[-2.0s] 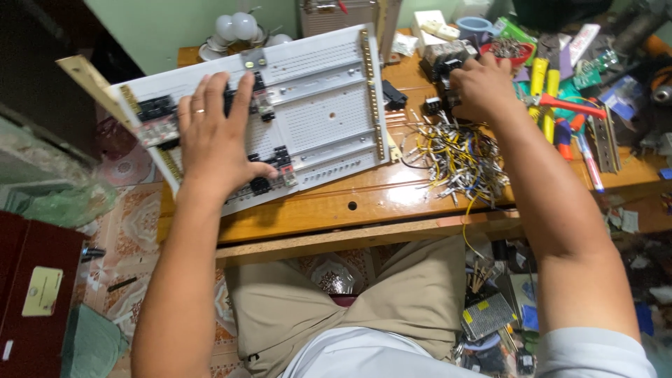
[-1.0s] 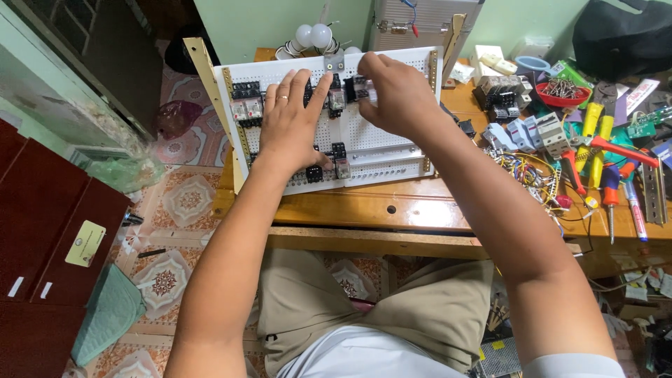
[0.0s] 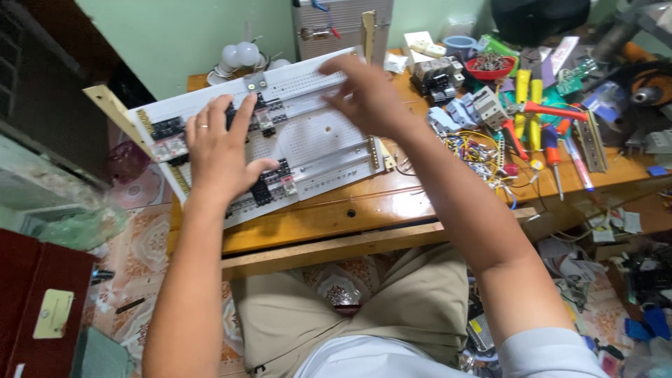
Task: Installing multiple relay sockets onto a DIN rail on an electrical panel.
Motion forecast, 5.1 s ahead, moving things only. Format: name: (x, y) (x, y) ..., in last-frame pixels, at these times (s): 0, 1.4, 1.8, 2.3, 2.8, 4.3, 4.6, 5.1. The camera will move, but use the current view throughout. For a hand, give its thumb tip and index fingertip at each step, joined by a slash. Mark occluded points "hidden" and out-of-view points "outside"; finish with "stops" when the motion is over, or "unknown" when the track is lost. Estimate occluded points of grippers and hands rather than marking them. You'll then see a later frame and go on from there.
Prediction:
clear relay on black socket: hidden hidden hidden hidden hidden (429, 73) (431, 69) (295, 108)
left hand: (278, 163)/(252, 94) (269, 142)/(267, 103) (288, 166)/(270, 102) (290, 172)/(268, 100) (289, 165)/(273, 102) (292, 161)/(276, 102) (295, 152)/(274, 100) (284, 129)/(270, 106)
right hand: (329, 98)/(323, 73) (307, 181)/(296, 157) (301, 192)/(292, 169) (300, 182)/(299, 171) (401, 98)/(402, 88) (434, 74)/(428, 65) (436, 75)/(442, 55) (305, 116)/(300, 90)

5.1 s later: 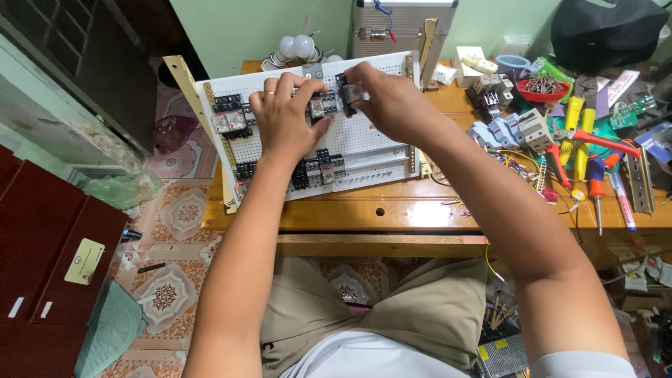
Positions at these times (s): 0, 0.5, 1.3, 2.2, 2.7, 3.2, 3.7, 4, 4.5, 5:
clear relay on black socket: hidden hidden hidden (480, 86) (391, 144) (354, 165) stops
left hand: (332, 115)/(324, 91) (327, 115)/(325, 87) (328, 115)/(324, 90) (334, 120)/(329, 94) (334, 131)/(328, 89) (332, 127)/(326, 83) (335, 128)/(326, 87) stops
right hand: (356, 104)/(356, 79) (349, 111)/(345, 86) (346, 122)/(338, 71) (485, 86)/(489, 76) (403, 164)/(399, 135) (356, 180)/(348, 148) (361, 171)/(349, 143) (357, 166)/(349, 146) (491, 89)/(493, 66) (497, 81)/(508, 65)

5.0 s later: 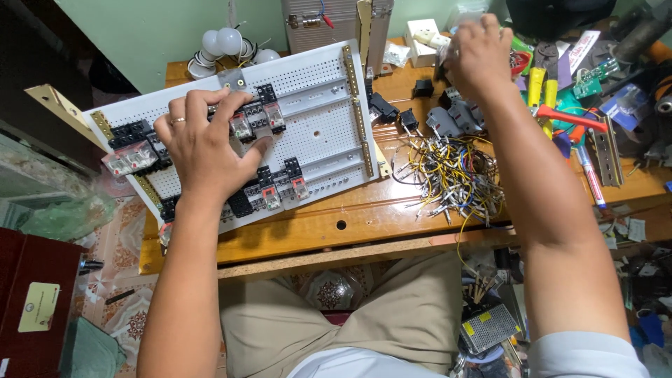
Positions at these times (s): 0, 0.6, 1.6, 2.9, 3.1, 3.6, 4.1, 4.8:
clear relay on black socket: (445, 58) (357, 56) (371, 87) stops
clear relay on black socket: hidden hidden hidden (472, 58) (465, 62) (416, 90) stops
left hand: (269, 137)/(248, 95) (266, 135)/(246, 95) (261, 129)/(247, 98) (260, 131)/(245, 103) (258, 131)/(245, 103) stops
right hand: (450, 56)/(460, 37) (362, 69)/(371, 33) (387, 118)/(391, 97) (457, 64)/(464, 54) (451, 66)/(466, 60) (414, 95)/(415, 72) (417, 86)/(422, 68) (415, 91)/(421, 72)

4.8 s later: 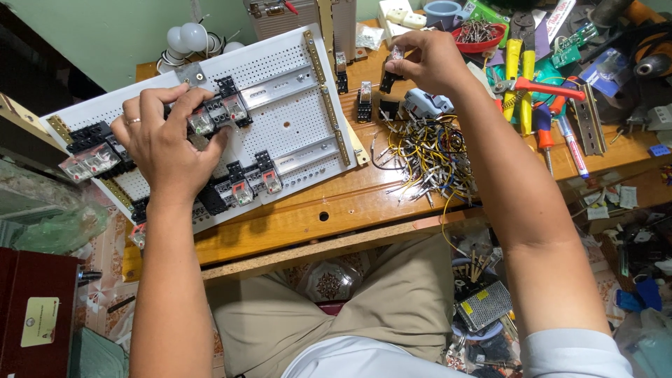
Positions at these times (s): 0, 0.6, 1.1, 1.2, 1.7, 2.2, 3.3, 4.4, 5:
white perforated panel with DIN rails: (210, 131) (210, 133) (210, 132) (210, 132) (212, 133) (215, 139) (214, 142) (210, 140) (206, 157)
clear relay on black socket: (392, 68) (388, 73) (397, 71) (400, 67) (402, 65) (358, 70) stops
clear relay on black socket: hidden hidden hidden hidden hidden hidden hidden (364, 30) (251, 102)
left hand: (225, 124)/(208, 94) (225, 125)/(209, 94) (224, 124)/(210, 93) (224, 123)/(210, 93) (228, 120)/(202, 95) (220, 139)/(200, 110) (211, 149)/(196, 120) (227, 134)/(207, 104) (229, 141)/(206, 110)
right hand: (389, 68)/(393, 48) (385, 73)/(388, 56) (395, 67)/(400, 56) (400, 63)/(403, 50) (392, 64)/(398, 57) (383, 64)/(389, 53) (323, 61)/(317, 34) (377, 33)/(378, 9) (264, 107)/(253, 76)

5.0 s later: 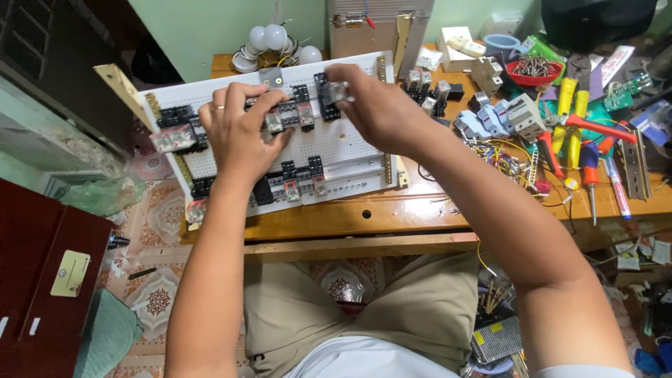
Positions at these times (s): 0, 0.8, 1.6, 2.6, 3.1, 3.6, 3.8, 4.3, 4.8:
clear relay on black socket: (412, 84) (412, 84) (412, 83) (355, 164) (333, 174) (335, 173) (336, 173) (332, 174) (332, 177)
clear relay on black socket: (332, 94) (322, 107) stops
right hand: (340, 101)/(336, 73) (313, 125)/(313, 74) (413, 77)/(422, 54) (363, 178)/(369, 153) (335, 189)/(328, 156) (332, 186)/(328, 149) (337, 183)/(330, 146) (340, 178)/(328, 149) (338, 185)/(328, 153)

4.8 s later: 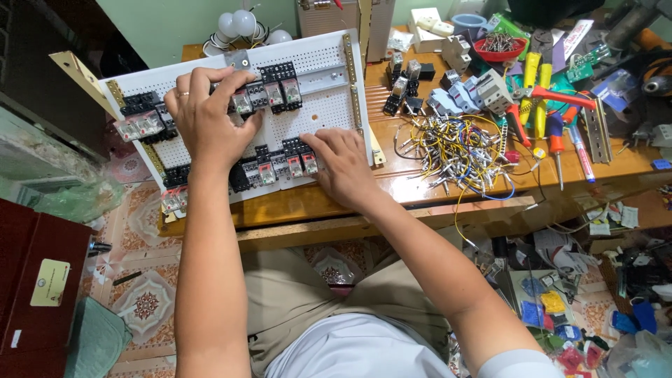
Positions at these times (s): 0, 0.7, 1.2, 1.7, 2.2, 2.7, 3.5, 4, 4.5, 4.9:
small black socket block: hidden hidden hidden hidden hidden (448, 50) (354, 63) (306, 82) stops
left hand: (261, 108)/(250, 76) (286, 99)/(252, 77) (265, 102)/(251, 71) (265, 102)/(250, 71) (267, 102)/(250, 71) (265, 104)/(252, 73) stops
right hand: (316, 168)/(303, 135) (301, 173)/(304, 132) (306, 179)/(307, 132) (306, 177)/(307, 132) (308, 177)/(307, 132) (444, 67)/(451, 62) (350, 79)/(354, 47) (304, 99)/(299, 66) (305, 85)/(306, 68) (426, 26)/(423, 20)

